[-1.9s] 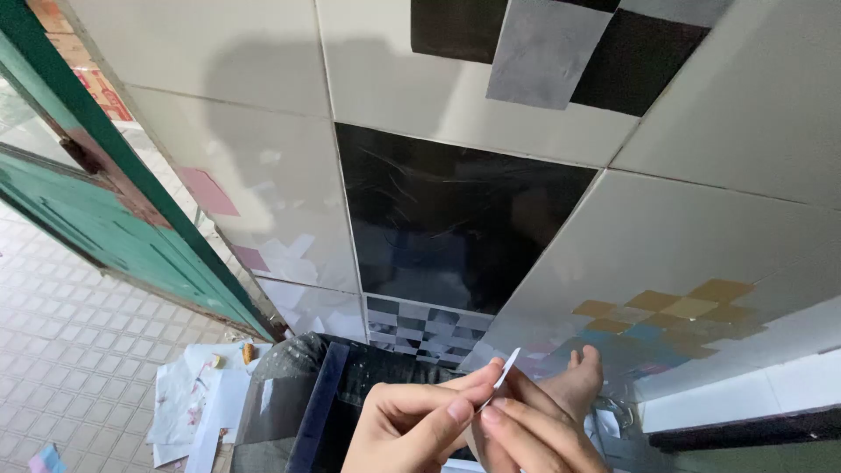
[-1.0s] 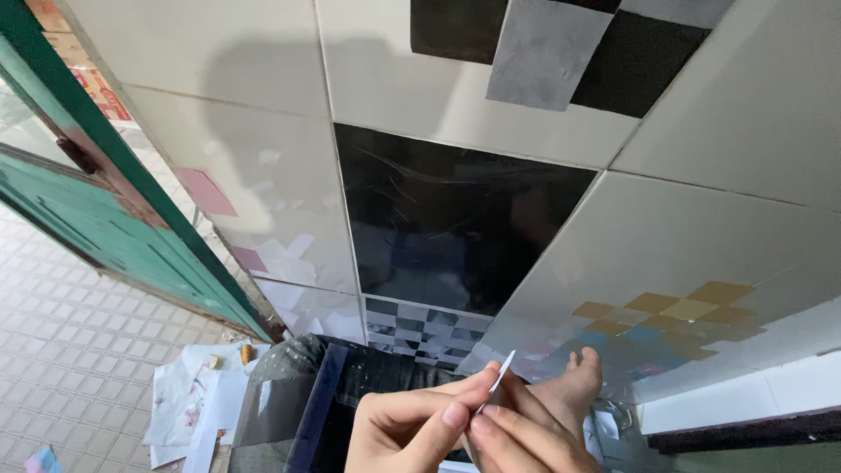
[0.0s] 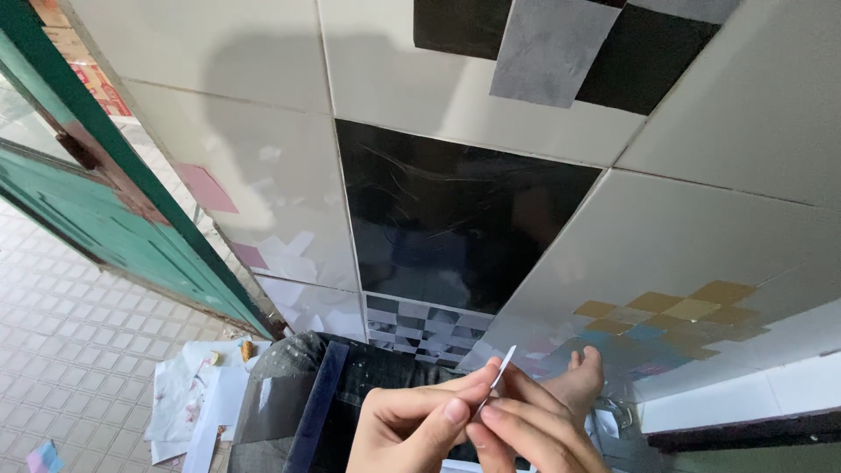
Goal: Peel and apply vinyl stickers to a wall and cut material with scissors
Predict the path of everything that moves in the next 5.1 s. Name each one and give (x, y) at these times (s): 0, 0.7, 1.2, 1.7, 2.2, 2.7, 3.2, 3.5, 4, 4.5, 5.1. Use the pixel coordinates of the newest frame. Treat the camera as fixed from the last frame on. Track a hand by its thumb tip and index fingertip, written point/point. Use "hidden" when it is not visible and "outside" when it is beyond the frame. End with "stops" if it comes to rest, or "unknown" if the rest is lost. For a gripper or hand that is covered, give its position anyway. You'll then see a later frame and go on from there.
left hand: (470, 403)/(489, 383) (473, 409)/(487, 387) (475, 409)/(489, 388) (475, 414)/(488, 388) (475, 412)/(489, 383) (482, 429)/(492, 389) (484, 428)/(495, 390) (485, 428)/(496, 390) (484, 422)/(496, 386) (477, 413)/(492, 387) (478, 424)/(492, 389)
right hand: (477, 421)/(485, 405) (484, 416)/(486, 400) (483, 427)/(489, 411) (489, 433)/(489, 413) (486, 422)/(486, 406) (503, 446)/(496, 422) (491, 433)/(493, 412) (495, 415)/(492, 410) (492, 421)/(490, 409) (490, 417)/(491, 410) (493, 438)/(489, 420)

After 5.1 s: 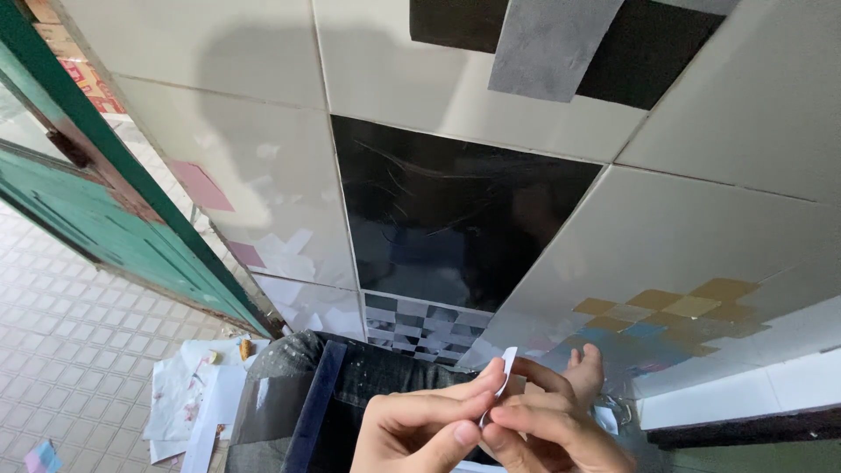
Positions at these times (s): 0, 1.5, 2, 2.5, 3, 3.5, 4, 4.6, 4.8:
left hand: (478, 429)/(492, 393) (474, 427)/(486, 397) (465, 411)/(486, 392) (470, 416)/(487, 380) (469, 411)/(486, 383) (464, 405)/(486, 379) (463, 403)/(486, 375) (463, 401)/(486, 374) (476, 410)/(492, 366)
right hand: (493, 441)/(489, 423) (484, 439)/(484, 418) (478, 429)/(483, 408) (473, 426)/(478, 410) (480, 426)/(480, 412) (474, 421)/(475, 402) (478, 416)/(478, 400) (471, 416)/(474, 400) (478, 418)/(481, 401)

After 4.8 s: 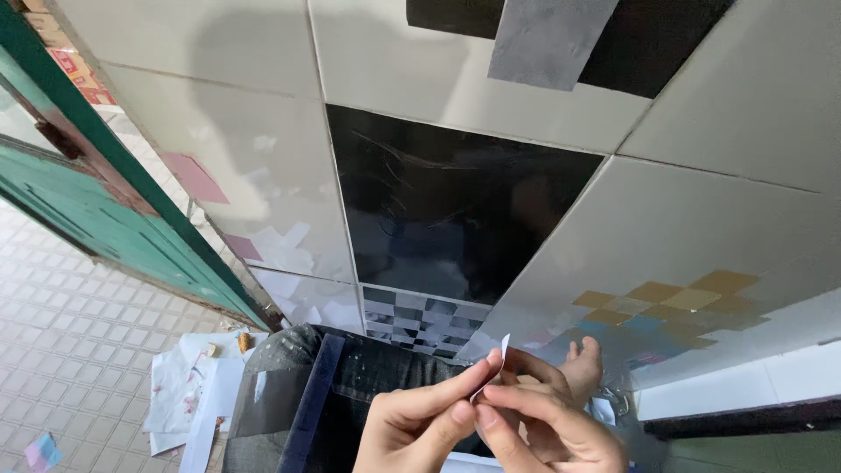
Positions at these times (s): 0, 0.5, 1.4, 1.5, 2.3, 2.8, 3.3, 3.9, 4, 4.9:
gray vinyl sticker with white backing: (493, 377) (496, 377) (490, 402) stops
left hand: (476, 406)/(492, 361) (478, 412)/(483, 353) (473, 401)/(494, 373) (467, 399)/(493, 372) (465, 394)/(497, 382) (460, 391)/(495, 382) (472, 405)/(502, 381) (465, 401)/(503, 379) stops
right hand: (478, 413)/(481, 396) (481, 406)/(484, 394) (492, 424)/(491, 408) (503, 441)/(477, 401) (477, 435)/(469, 403) (485, 430)/(469, 406) (480, 429)/(475, 403) (507, 436)/(469, 406) (507, 451)/(470, 405) (508, 437)/(475, 408)

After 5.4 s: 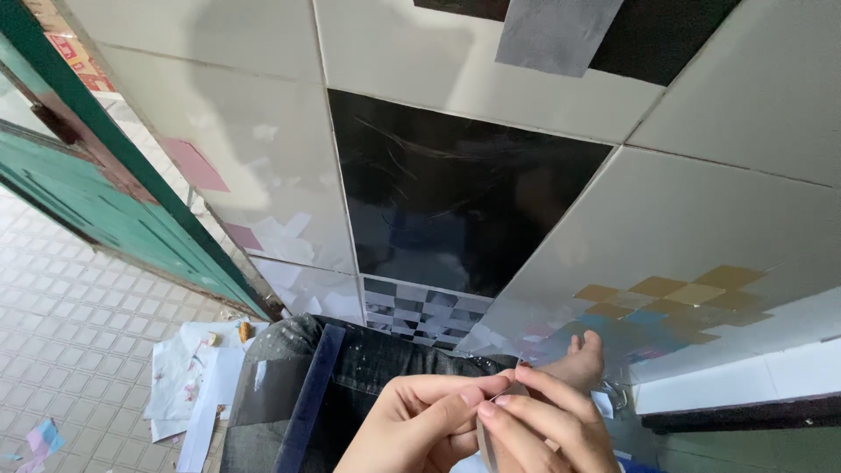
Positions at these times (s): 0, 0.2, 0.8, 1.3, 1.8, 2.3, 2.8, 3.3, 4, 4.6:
gray vinyl sticker with white backing: (495, 402) (495, 402) (491, 404) (487, 408) (485, 405) (483, 405) (482, 404) (480, 404) (478, 400) (483, 398)
left hand: (478, 392)/(506, 375) (477, 392)/(506, 375) (466, 388)/(501, 376) (466, 391)/(494, 381) (465, 387)/(493, 380) (463, 384)/(494, 378) (462, 383)/(491, 379) (460, 382)/(491, 380) (460, 378)/(491, 376) (458, 385)/(481, 370)
right hand: (489, 435)/(475, 402) (505, 440)/(481, 409) (491, 416)/(469, 398) (480, 429)/(470, 403) (478, 414)/(468, 398) (479, 427)/(463, 400) (481, 430)/(462, 401) (485, 444)/(467, 401) (490, 432)/(480, 401) (461, 408)/(464, 395)

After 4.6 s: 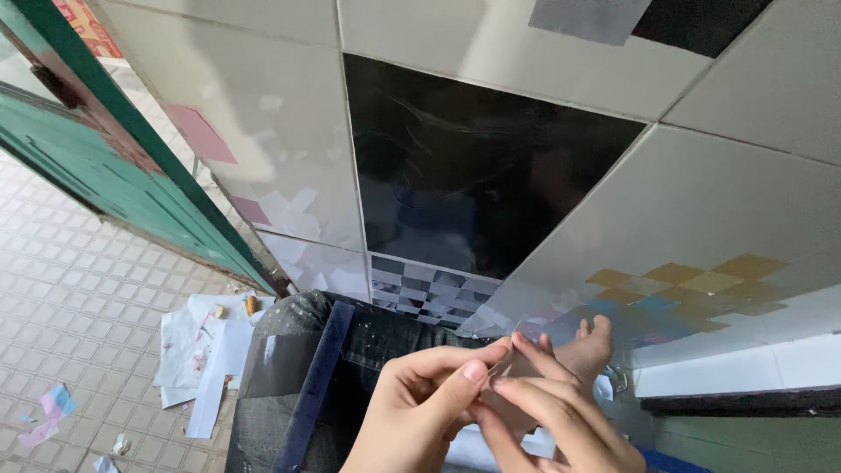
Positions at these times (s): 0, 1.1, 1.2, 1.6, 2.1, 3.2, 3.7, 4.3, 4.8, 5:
gray vinyl sticker with white backing: (506, 381) (523, 350) (519, 348) (509, 343) (503, 343) stops
left hand: (480, 367)/(502, 352) (480, 392)/(492, 373) (481, 392)/(496, 376) (487, 390)/(494, 382) (480, 392)/(488, 388) (481, 394)/(486, 396) (480, 393)/(483, 396) (481, 401)/(485, 398) stops

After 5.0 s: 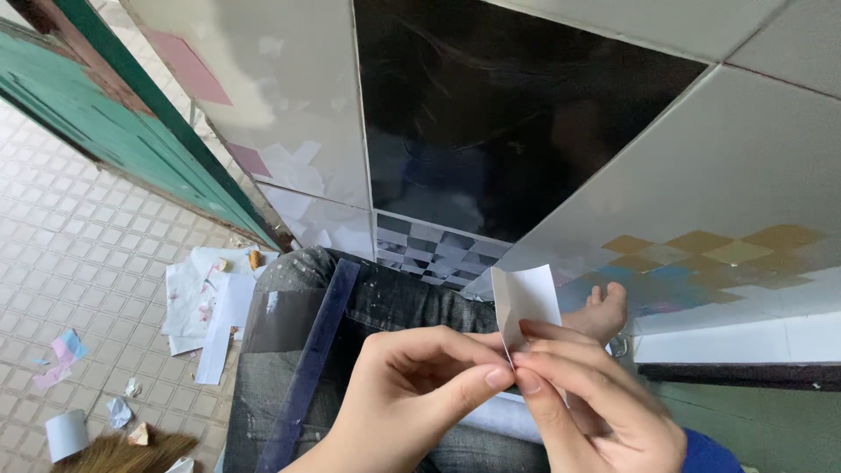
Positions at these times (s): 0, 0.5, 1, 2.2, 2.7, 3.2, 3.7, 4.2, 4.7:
gray vinyl sticker with white backing: (527, 314) (528, 314) (524, 313) (502, 394) (512, 412) stops
left hand: (504, 375)/(508, 373) (500, 369)/(507, 370) (501, 371)/(502, 370) (505, 364)/(508, 371) (509, 370)/(513, 369) (507, 361)/(513, 369) stops
right hand: (523, 366)/(516, 359) (522, 365)/(515, 358) (516, 362)/(509, 358) (537, 353)/(530, 349) (526, 362)/(524, 361) (527, 361)/(528, 363) (528, 359)/(524, 358) (527, 364)/(524, 359) (531, 365)/(525, 366)

